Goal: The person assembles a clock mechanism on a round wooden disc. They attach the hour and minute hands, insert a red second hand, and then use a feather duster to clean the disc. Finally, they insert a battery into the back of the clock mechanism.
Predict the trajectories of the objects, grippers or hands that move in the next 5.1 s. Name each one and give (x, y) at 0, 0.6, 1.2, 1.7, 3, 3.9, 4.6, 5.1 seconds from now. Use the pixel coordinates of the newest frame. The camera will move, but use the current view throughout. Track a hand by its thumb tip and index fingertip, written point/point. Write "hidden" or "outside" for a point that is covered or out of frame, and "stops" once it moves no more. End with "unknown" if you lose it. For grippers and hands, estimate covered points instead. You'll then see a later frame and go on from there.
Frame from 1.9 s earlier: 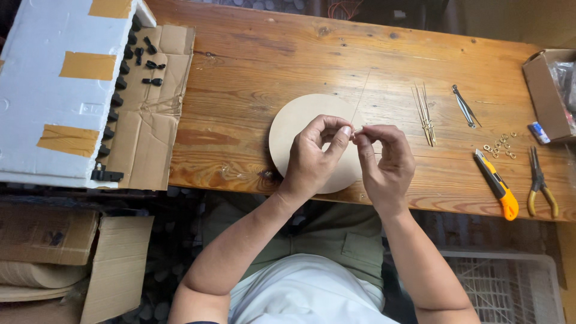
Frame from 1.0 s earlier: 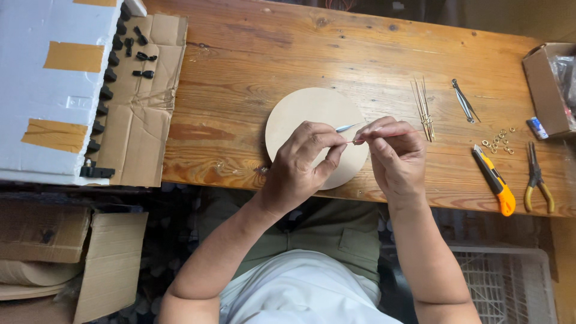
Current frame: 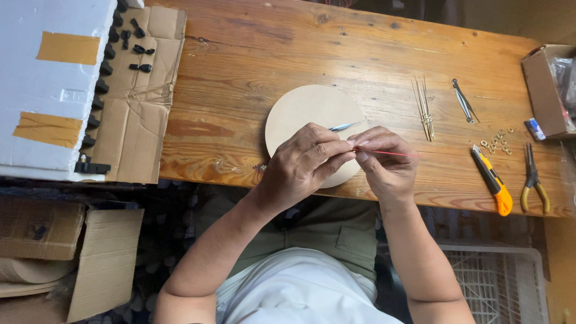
red second hand: (373, 152) (376, 150) (354, 147) (341, 145) (326, 132) (320, 129) stops
left hand: (352, 158)/(355, 154) (351, 158)/(353, 154) (338, 156)/(338, 151) (327, 154)/(325, 150) (315, 139)/(312, 139) (309, 135)/(306, 134) stops
right hand: (357, 156)/(363, 150) (356, 158)/(361, 152) (394, 156)/(394, 149) (419, 158)/(429, 153) (335, 140)/(331, 137) (330, 135)/(324, 131) stops

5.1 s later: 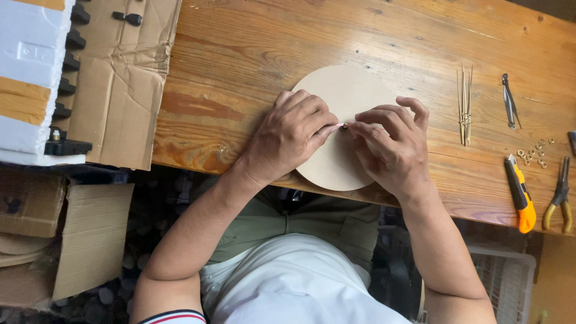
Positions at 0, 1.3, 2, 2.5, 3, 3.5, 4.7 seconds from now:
red second hand: (348, 125) (346, 125) (342, 126) (343, 127) (359, 129) stops
right hand: (355, 133)/(350, 129) (358, 133)/(347, 127) (363, 139)/(342, 132) (365, 142)/(344, 133) stops

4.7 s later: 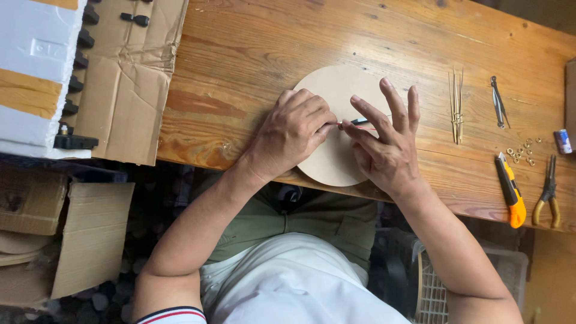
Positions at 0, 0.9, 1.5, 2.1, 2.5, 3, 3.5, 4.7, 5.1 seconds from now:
red second hand: (358, 127) (363, 147) (368, 150) (367, 149) (353, 146) (348, 146) (371, 146) (376, 142) (375, 150)
left hand: (333, 129)/(330, 131) (338, 140)/(334, 127) (338, 140)/(333, 129) (338, 138)/(331, 130) (338, 139)/(334, 127) (338, 141)/(335, 126) (341, 142)/(343, 130) (340, 135)/(342, 134) (340, 134)/(341, 134)
right hand: (363, 141)/(344, 132) (354, 140)/(356, 128) (353, 141)/(353, 132) (350, 135)/(354, 127) (346, 130)/(350, 130) (347, 129)/(350, 131) (357, 123)/(358, 120) (363, 122)/(366, 116) (367, 122)/(371, 115)

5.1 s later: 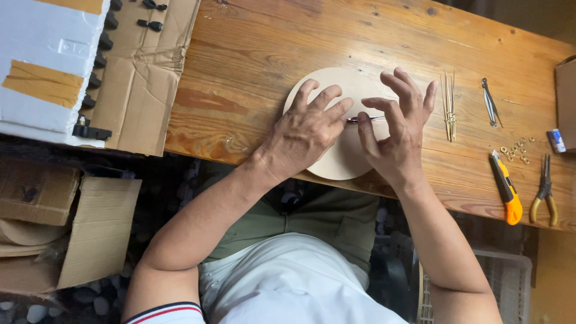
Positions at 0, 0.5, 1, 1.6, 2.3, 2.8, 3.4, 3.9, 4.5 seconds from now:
round wooden clock disc: (338, 123) (338, 123) (341, 116) (342, 100) (340, 99) (338, 101) (333, 114) stops
left hand: (335, 129)/(336, 129) (334, 158)/(332, 106) (314, 170)/(299, 85) (296, 132)/(282, 44) (295, 129)/(281, 42) (294, 132)/(282, 48) (291, 163)/(297, 88) (319, 196)/(332, 115) (330, 189)/(330, 114)
right hand: (361, 117)/(364, 110) (415, 125)/(424, 104) (401, 139)/(410, 115) (413, 102)/(416, 85) (402, 94)/(401, 86) (407, 103)/(402, 90) (393, 121)/(394, 102) (378, 136)/(389, 107) (345, 143)/(348, 112)

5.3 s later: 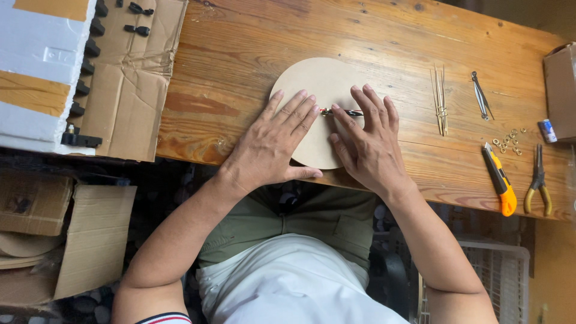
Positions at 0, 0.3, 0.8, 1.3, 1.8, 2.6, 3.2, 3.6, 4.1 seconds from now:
round wooden clock disc: (323, 112) (323, 112) (323, 112) (328, 102) (333, 90) (333, 92) (332, 93) (332, 93) (331, 99)
left hand: (324, 184)/(319, 115) (323, 185)/(320, 114) (318, 189)/(326, 108) (328, 167)/(312, 63) (327, 142)/(304, 22) (327, 147)/(308, 30) (328, 152)/(310, 36) (329, 151)/(308, 37) (335, 165)/(318, 58)
right hand: (334, 142)/(334, 111) (332, 143)/(335, 111) (363, 134)/(382, 101) (387, 117)/(396, 89) (399, 90)/(392, 76) (398, 96)/(389, 86) (398, 96)/(395, 91) (398, 97)/(399, 87) (395, 104)/(399, 93)

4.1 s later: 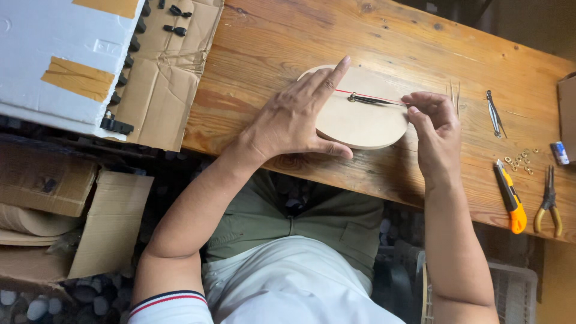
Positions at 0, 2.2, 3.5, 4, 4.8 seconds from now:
round wooden clock disc: (353, 105) (357, 96) (315, 6) (303, 1) (307, 12)
dark feather duster: hidden outside (383, 97) (343, 117) (396, 71)
left hand: (353, 167)/(346, 65) (319, 93)/(315, 94) (279, 60)/(273, 56) (282, 60)/(279, 53) (285, 65)/(283, 64)
right hand: (413, 114)/(417, 104) (547, 199)/(556, 180) (434, 206)/(429, 179) (419, 216)/(411, 186) (446, 202)/(450, 179)

